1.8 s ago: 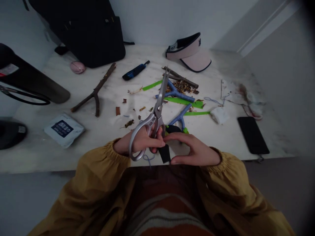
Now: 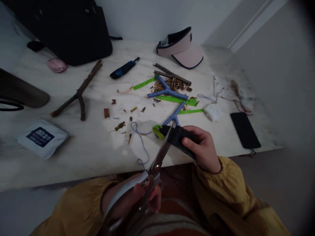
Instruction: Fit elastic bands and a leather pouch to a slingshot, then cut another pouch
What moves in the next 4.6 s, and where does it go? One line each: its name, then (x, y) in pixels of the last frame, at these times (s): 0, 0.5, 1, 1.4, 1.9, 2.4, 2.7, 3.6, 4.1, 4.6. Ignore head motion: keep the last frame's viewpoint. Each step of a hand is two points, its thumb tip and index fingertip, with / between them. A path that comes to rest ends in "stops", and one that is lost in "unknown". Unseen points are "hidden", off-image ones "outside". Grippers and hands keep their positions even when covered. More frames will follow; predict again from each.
silver scissors: (155, 172) (156, 173) (157, 174) (162, 170) (136, 143) (102, 114) (121, 113) (125, 108) (123, 111) (123, 111)
black leather piece: (182, 138) (185, 139) (184, 141) (183, 141) (188, 143) (216, 120) (221, 121) (217, 123) (235, 120) (207, 146)
gray-backed leather piece: hidden (188, 153) (189, 155) (189, 155) (194, 154) hidden hidden hidden (224, 122) (224, 122)
right hand: (180, 141)/(180, 133) (178, 142)/(182, 135) (178, 146)/(180, 140) (177, 147)/(179, 142) (182, 147)/(182, 142) (220, 114)/(224, 109) (171, 136)/(172, 124) (220, 121)/(222, 121) (239, 120)/(241, 121) (207, 140)/(203, 136)

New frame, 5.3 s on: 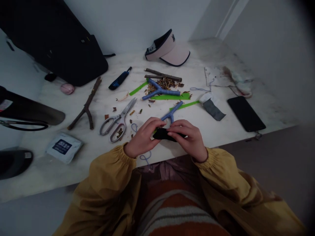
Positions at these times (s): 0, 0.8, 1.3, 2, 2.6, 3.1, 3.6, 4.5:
black leather piece: (170, 135) (169, 137) (170, 137) (171, 136) (173, 135) (171, 135) (170, 133) (173, 125)
left hand: (163, 136)/(167, 126) (163, 143)/(167, 142) (162, 145)/(166, 146) (162, 141)/(166, 143) (162, 138)/(161, 134) (170, 133)/(167, 130) (172, 132)/(170, 133) (170, 126)/(168, 127)
right hand: (170, 133)/(166, 131) (172, 142)/(170, 137) (177, 142)/(174, 141) (175, 143)/(176, 131) (175, 137)/(177, 132) (173, 133)/(176, 129) (173, 129)/(175, 130) (180, 140)/(174, 141)

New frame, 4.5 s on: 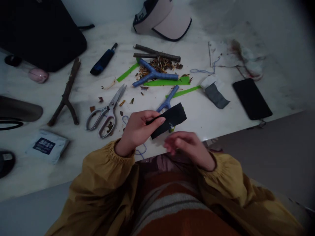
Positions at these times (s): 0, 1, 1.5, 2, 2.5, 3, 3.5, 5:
silver scissors: (110, 108) (110, 108) (110, 108) (110, 108) (110, 108) (110, 108) (110, 108) (121, 130)
black leather piece: (168, 120) (185, 139) (187, 142) (188, 142) (194, 141) (193, 138) (192, 136) (190, 124)
left hand: (165, 119)/(163, 119) (170, 140)/(170, 138) (164, 144)/(171, 143) (168, 143)/(172, 141) (112, 118)/(105, 107) (164, 148)/(165, 136) (170, 137)/(174, 136) (131, 147)/(119, 125)
right hand: (177, 137)/(170, 137) (181, 138)/(181, 136) (198, 139)/(182, 135) (181, 137)/(175, 136) (194, 136)/(183, 140) (183, 134)/(181, 136) (176, 136)/(179, 133) (181, 122)/(183, 120)

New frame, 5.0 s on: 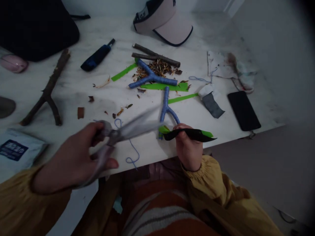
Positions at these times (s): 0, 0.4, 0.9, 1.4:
silver scissors: (113, 137) (140, 147) (137, 146) (139, 135)
black leather piece: (190, 135) (198, 145) (200, 143) (191, 129)
left hand: (123, 156)/(111, 130) (129, 156)/(123, 138) (114, 152)/(115, 133) (147, 153)/(138, 143)
right hand: (180, 132)/(182, 130) (182, 142)/(186, 139) (180, 137)/(185, 135) (188, 124)/(183, 127)

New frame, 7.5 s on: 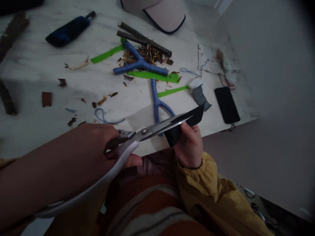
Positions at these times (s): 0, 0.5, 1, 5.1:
silver scissors: (139, 135) (137, 143) (135, 151) (136, 152)
black leather piece: (184, 123) (192, 126) (209, 140) (199, 141)
blue slingshot with green bands and black pouch: (157, 102) (156, 100) (156, 96) (159, 94)
right hand: (181, 122)/(185, 118) (182, 126)/(190, 121) (190, 130)/(187, 140) (192, 137)/(190, 138)

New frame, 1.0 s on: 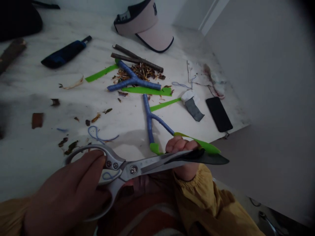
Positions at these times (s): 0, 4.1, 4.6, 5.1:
black leather piece: (202, 158) (191, 162) (189, 154) (188, 148)
left hand: (98, 181)/(110, 164) (100, 175)/(111, 158) (99, 173)/(114, 157) unknown
right hand: (183, 149)/(181, 158) (185, 157)/(183, 159) (179, 153)/(179, 153) (178, 147)/(175, 148)

